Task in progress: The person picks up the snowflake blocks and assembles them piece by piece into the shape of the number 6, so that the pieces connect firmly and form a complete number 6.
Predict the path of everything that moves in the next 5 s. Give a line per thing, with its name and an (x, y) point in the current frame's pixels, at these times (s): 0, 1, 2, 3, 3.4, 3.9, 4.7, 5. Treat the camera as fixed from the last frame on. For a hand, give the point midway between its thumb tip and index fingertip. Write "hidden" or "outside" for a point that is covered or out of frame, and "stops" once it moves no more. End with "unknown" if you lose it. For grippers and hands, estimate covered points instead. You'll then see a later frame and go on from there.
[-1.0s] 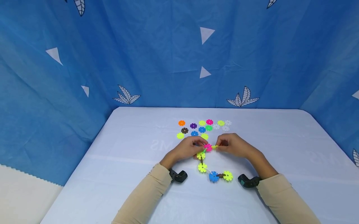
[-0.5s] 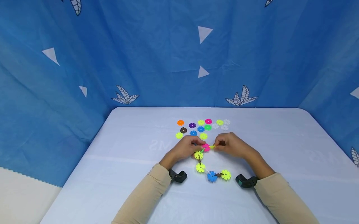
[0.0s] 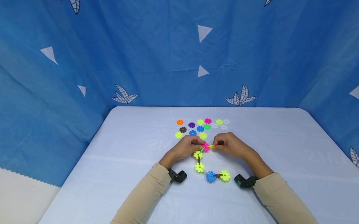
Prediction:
white snowflake block: (224, 127) (224, 127) (225, 139) (219, 146) stops
right hand: (214, 151) (226, 128) (228, 140) (220, 146) (218, 147) (218, 145) (222, 141) (222, 141)

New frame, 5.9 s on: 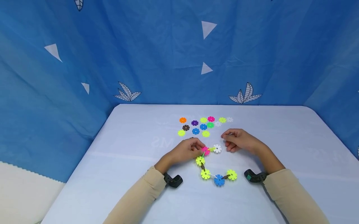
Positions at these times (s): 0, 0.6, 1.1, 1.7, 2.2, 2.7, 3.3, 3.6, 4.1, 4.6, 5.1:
neon yellow snowflake block: (206, 134) (206, 134) (213, 137) (223, 147) (218, 148) stops
right hand: (223, 139) (209, 137) (215, 139) (227, 149) (222, 153) (221, 154) stops

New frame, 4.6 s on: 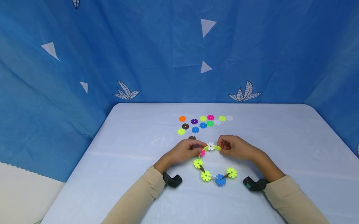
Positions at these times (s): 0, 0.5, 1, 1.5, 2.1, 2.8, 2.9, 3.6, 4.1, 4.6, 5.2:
brown snowflake block: (192, 138) (192, 138) (192, 138) (193, 138) (211, 140) (219, 147) (219, 146) (218, 146) stops
right hand: (220, 152) (219, 153) (209, 139) (195, 140) (213, 140) (221, 146) stops

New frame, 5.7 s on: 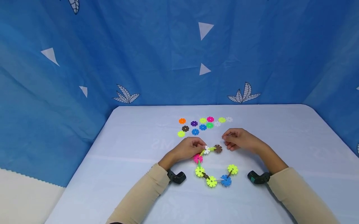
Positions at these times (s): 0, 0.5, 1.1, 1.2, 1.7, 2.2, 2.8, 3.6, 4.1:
multicolored snowflake block chain: (211, 182) (211, 182) (212, 181) (211, 181) (213, 180) (215, 182) (215, 181) (219, 180) (220, 180)
white snowflake block: (229, 119) (229, 119) (233, 132) (232, 135) (224, 148) (222, 149) (219, 148) stops
right hand: (224, 140) (229, 120) (233, 134) (232, 138) (227, 151) (223, 153) (222, 155) (220, 155) (219, 155)

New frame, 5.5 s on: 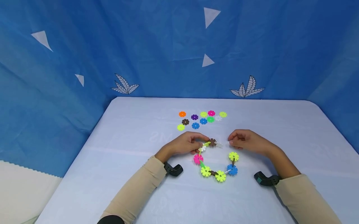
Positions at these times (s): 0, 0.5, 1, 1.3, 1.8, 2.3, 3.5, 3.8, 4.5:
neon yellow snowflake block: (200, 153) (200, 153) (200, 153) (200, 155) (197, 159) (197, 159) (196, 161) (196, 164) (197, 168)
white snowflake block: (203, 147) (203, 147) (202, 148) (202, 148) (197, 152) (196, 152) (195, 154) (195, 157) (194, 160)
neon yellow snowflake block: (207, 144) (207, 144) (207, 144) (206, 145) (201, 147) (201, 147) (199, 149) (198, 151) (196, 154)
brown snowflake block: (212, 142) (212, 142) (212, 143) (211, 143) (206, 144) (205, 144) (203, 146) (202, 148) (199, 150)
white snowflake block: (219, 145) (219, 145) (219, 145) (218, 145) (212, 145) (211, 144) (209, 144) (207, 145) (204, 146)
neon yellow snowflake block: (223, 114) (223, 114) (223, 114) (223, 114) (223, 115) (233, 128) (215, 144) (212, 145) (208, 145)
right hand: (230, 143) (230, 143) (230, 143) (228, 136) (225, 117) (235, 129) (218, 143) (214, 145) (213, 137)

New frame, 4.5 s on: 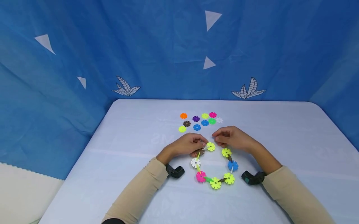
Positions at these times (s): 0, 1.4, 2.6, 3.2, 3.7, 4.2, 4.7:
multicolored snowflake block chain: (229, 179) (229, 179) (229, 179) (229, 180) (229, 178) (230, 177) (233, 172)
white snowflake block: (196, 162) (195, 165) (195, 166) (195, 167) (195, 167) (195, 167) (198, 170)
white snowflake block: (219, 120) (220, 143) (212, 146) stops
right hand: (215, 139) (222, 145) (214, 151) (215, 153) (218, 151) (222, 150) (221, 146)

